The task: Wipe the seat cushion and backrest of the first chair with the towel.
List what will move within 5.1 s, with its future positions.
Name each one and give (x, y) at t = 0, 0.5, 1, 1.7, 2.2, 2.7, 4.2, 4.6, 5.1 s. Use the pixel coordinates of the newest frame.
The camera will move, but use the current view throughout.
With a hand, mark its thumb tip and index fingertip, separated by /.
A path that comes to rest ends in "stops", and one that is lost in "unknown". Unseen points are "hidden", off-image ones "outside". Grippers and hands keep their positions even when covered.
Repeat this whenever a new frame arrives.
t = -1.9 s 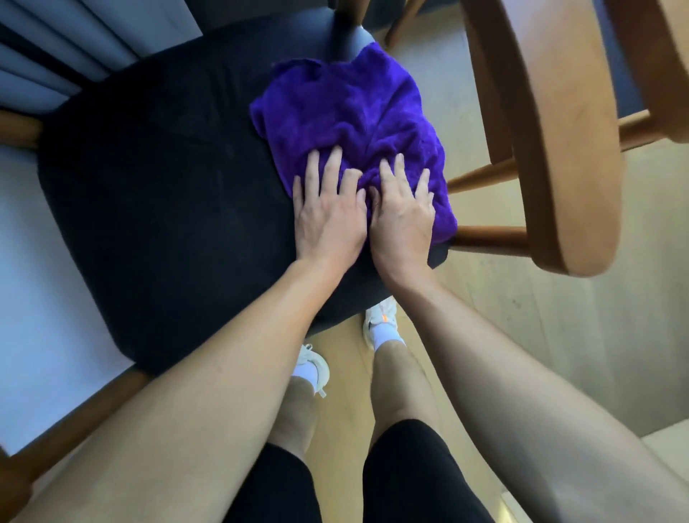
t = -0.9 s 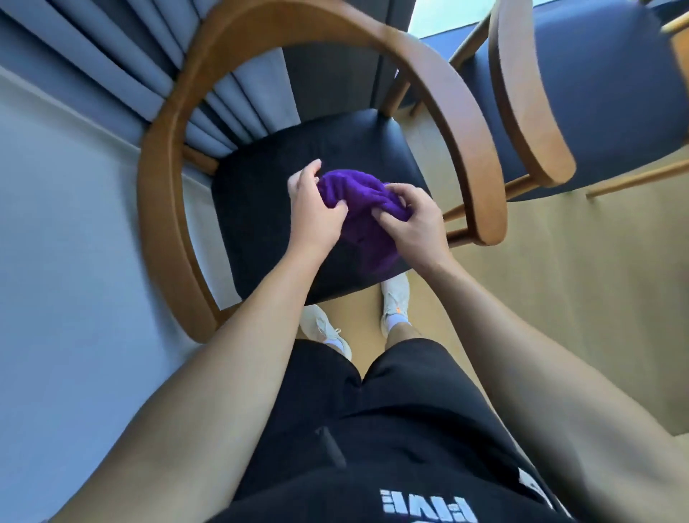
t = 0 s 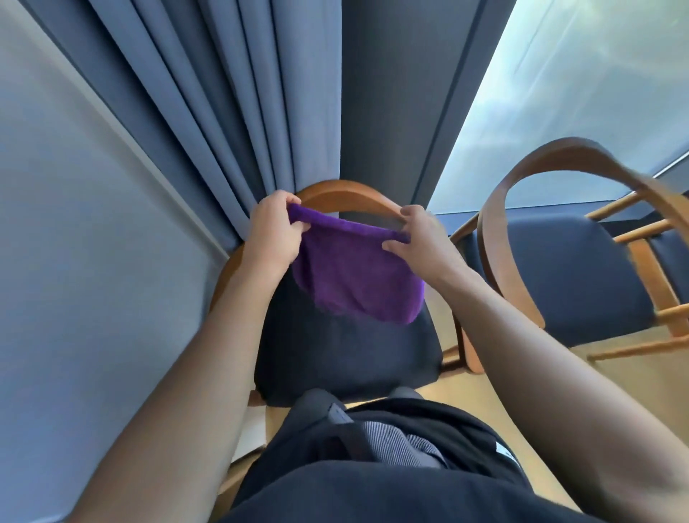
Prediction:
purple towel: (355, 265) (352, 233) (364, 274) (360, 262) (351, 246) (366, 282) (349, 250) (350, 249) (357, 274)
left hand: (307, 221)/(296, 199) (300, 187)/(296, 202) (318, 246)/(297, 199) (363, 224)/(360, 225) (359, 204)/(345, 188) (361, 243)/(332, 183) (272, 200)/(273, 206) (287, 229)/(242, 222) (291, 243)/(269, 240)
right hand: (387, 236)/(397, 212) (394, 183)/(403, 207) (392, 223)/(397, 210) (379, 218)/(402, 222) (367, 255)/(373, 255) (371, 245)/(367, 242) (426, 202)/(426, 191) (437, 212)/(434, 207) (417, 219)/(423, 218)

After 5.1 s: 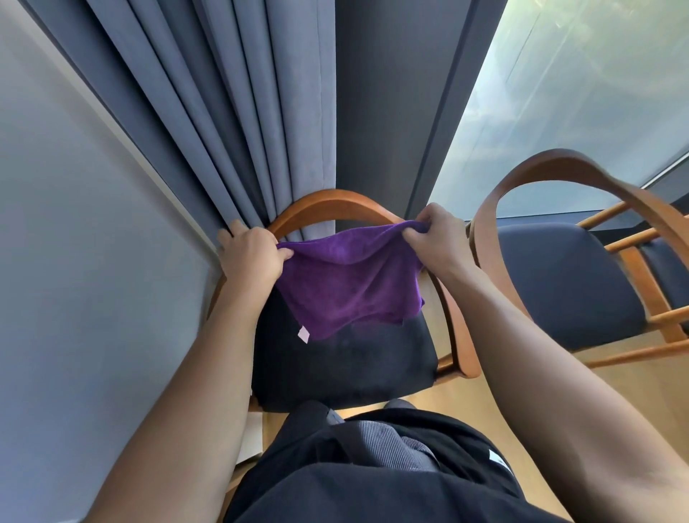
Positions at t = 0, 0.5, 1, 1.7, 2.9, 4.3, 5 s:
purple towel: (350, 278) (348, 283) (374, 266) (362, 258) (356, 247) (447, 305) (460, 320)
left hand: (287, 248)/(266, 246) (339, 224)/(363, 244) (347, 264)/(352, 258) (335, 212)/(345, 211) (357, 212)/(356, 205) (438, 287)/(435, 281) (442, 279)/(437, 270)
right hand: (406, 226)/(412, 224) (341, 238)/(352, 231) (390, 220)/(372, 220) (385, 233)/(374, 215) (388, 219)/(394, 194) (457, 293)/(458, 286) (438, 332)/(469, 316)

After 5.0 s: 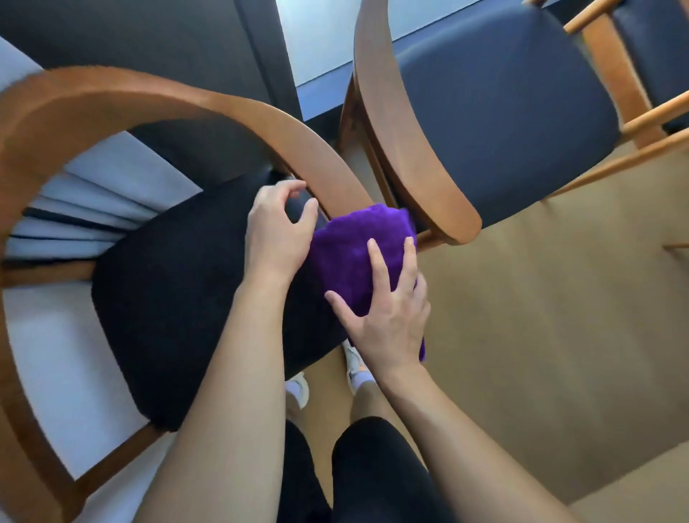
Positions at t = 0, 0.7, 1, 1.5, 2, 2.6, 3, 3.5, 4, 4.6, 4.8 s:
purple towel: (362, 257) (334, 186) (369, 262) (379, 263) (354, 214) (294, 149) (285, 145) (204, 113) (211, 120) (126, 104) (190, 114)
left hand: (312, 199)/(304, 181) (286, 132)/(288, 132) (313, 166)/(296, 143) (375, 269)/(393, 246) (344, 211)/(350, 191) (281, 146)/(258, 146) (289, 154)/(264, 149) (215, 150)/(205, 123) (76, 130)/(31, 89) (59, 139)/(24, 85) (57, 136)/(20, 84)
right hand: (332, 291)/(376, 243) (314, 211)/(333, 165) (355, 300)/(384, 252) (356, 289)/(415, 259) (338, 237)/(384, 197) (305, 140)/(308, 101) (301, 143)/(301, 107) (211, 127)/(206, 73) (212, 132)/(216, 78) (157, 125)/(120, 52) (216, 132)/(187, 67)

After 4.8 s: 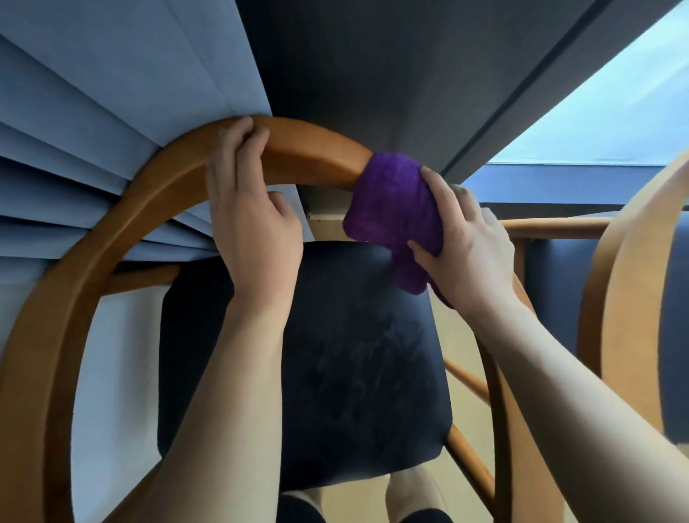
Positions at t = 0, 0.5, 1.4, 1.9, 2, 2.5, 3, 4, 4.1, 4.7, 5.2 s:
purple towel: (396, 213) (407, 220) (332, 190) (382, 207) (361, 198) (266, 187) (204, 218) (224, 213) (203, 224) (197, 227) (120, 295)
left hand: (261, 196)/(260, 131) (284, 207)/(277, 141) (276, 232)/(281, 169) (245, 229)/(240, 161) (242, 230)/(240, 162) (168, 257)/(152, 209) (138, 292)/(115, 250) (166, 278)/(143, 233) (142, 285)/(116, 242) (223, 235)/(184, 167) (143, 293)/(90, 251)
right hand: (411, 242)/(429, 171) (425, 245)/(444, 181) (320, 217)/(334, 127) (367, 230)/(400, 153) (348, 223)/(380, 141) (261, 214)/(233, 128) (179, 244)/(137, 197) (212, 240)/(169, 170) (186, 259)/(142, 197) (243, 216)/(222, 148) (187, 224)/(226, 161)

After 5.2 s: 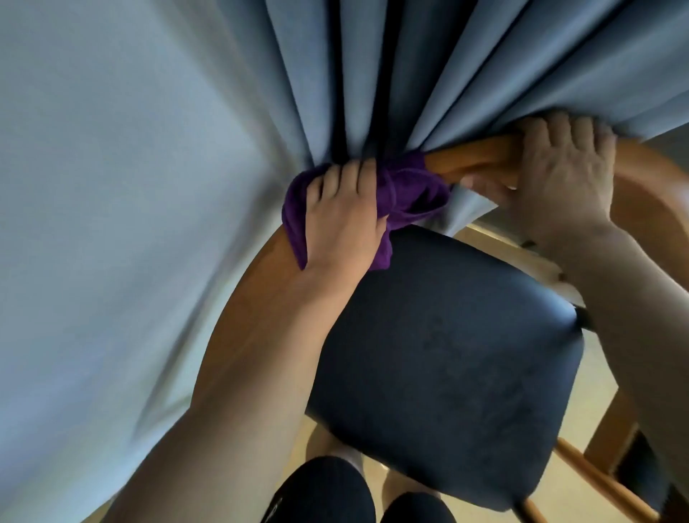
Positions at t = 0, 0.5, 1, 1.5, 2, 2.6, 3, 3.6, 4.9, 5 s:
purple towel: (364, 207) (301, 251) (257, 301) (291, 251) (211, 384) (227, 369) (258, 299) (277, 273) (223, 384) (225, 391)
left hand: (381, 214)/(365, 159) (331, 250)/(291, 202) (306, 291)/(247, 251) (322, 238)/(290, 196) (260, 391)/(196, 370) (272, 357)/(194, 344) (297, 281)/(236, 257) (237, 328)/(219, 286) (188, 397)/(198, 376) (196, 400)/(204, 383)
right hand: (471, 171)/(532, 130) (343, 257)/(310, 199) (315, 277)/(290, 204) (344, 229)/(316, 190) (256, 361)/(223, 335) (273, 312)/(249, 289) (318, 262)/(288, 230) (236, 312)/(259, 245) (201, 394)/(251, 351) (208, 404)/(249, 365)

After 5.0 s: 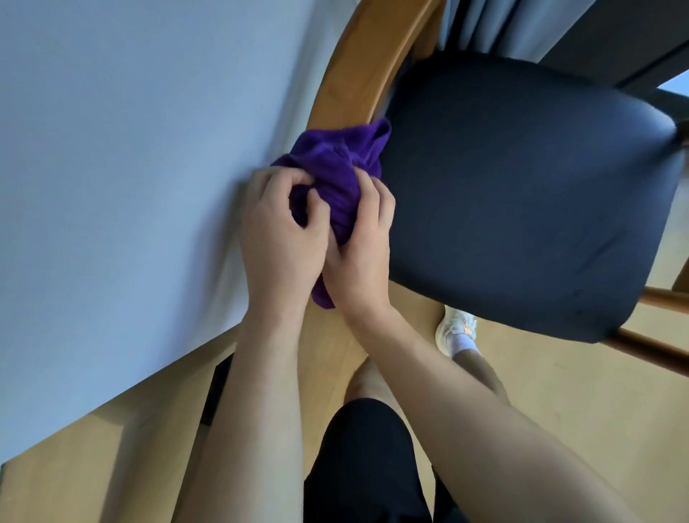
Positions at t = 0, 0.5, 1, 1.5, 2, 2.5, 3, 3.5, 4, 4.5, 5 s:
purple towel: (334, 189) outside outside outside outside outside outside outside outside outside outside
left hand: (309, 193)/(312, 180) (363, 80)/(360, 48) (394, 22)/outside (384, 30)/outside (384, 31)/(378, 1) outside outside outside outside outside outside
right hand: (318, 205)/(352, 166) (371, 9)/outside outside outside outside outside outside outside outside outside outside

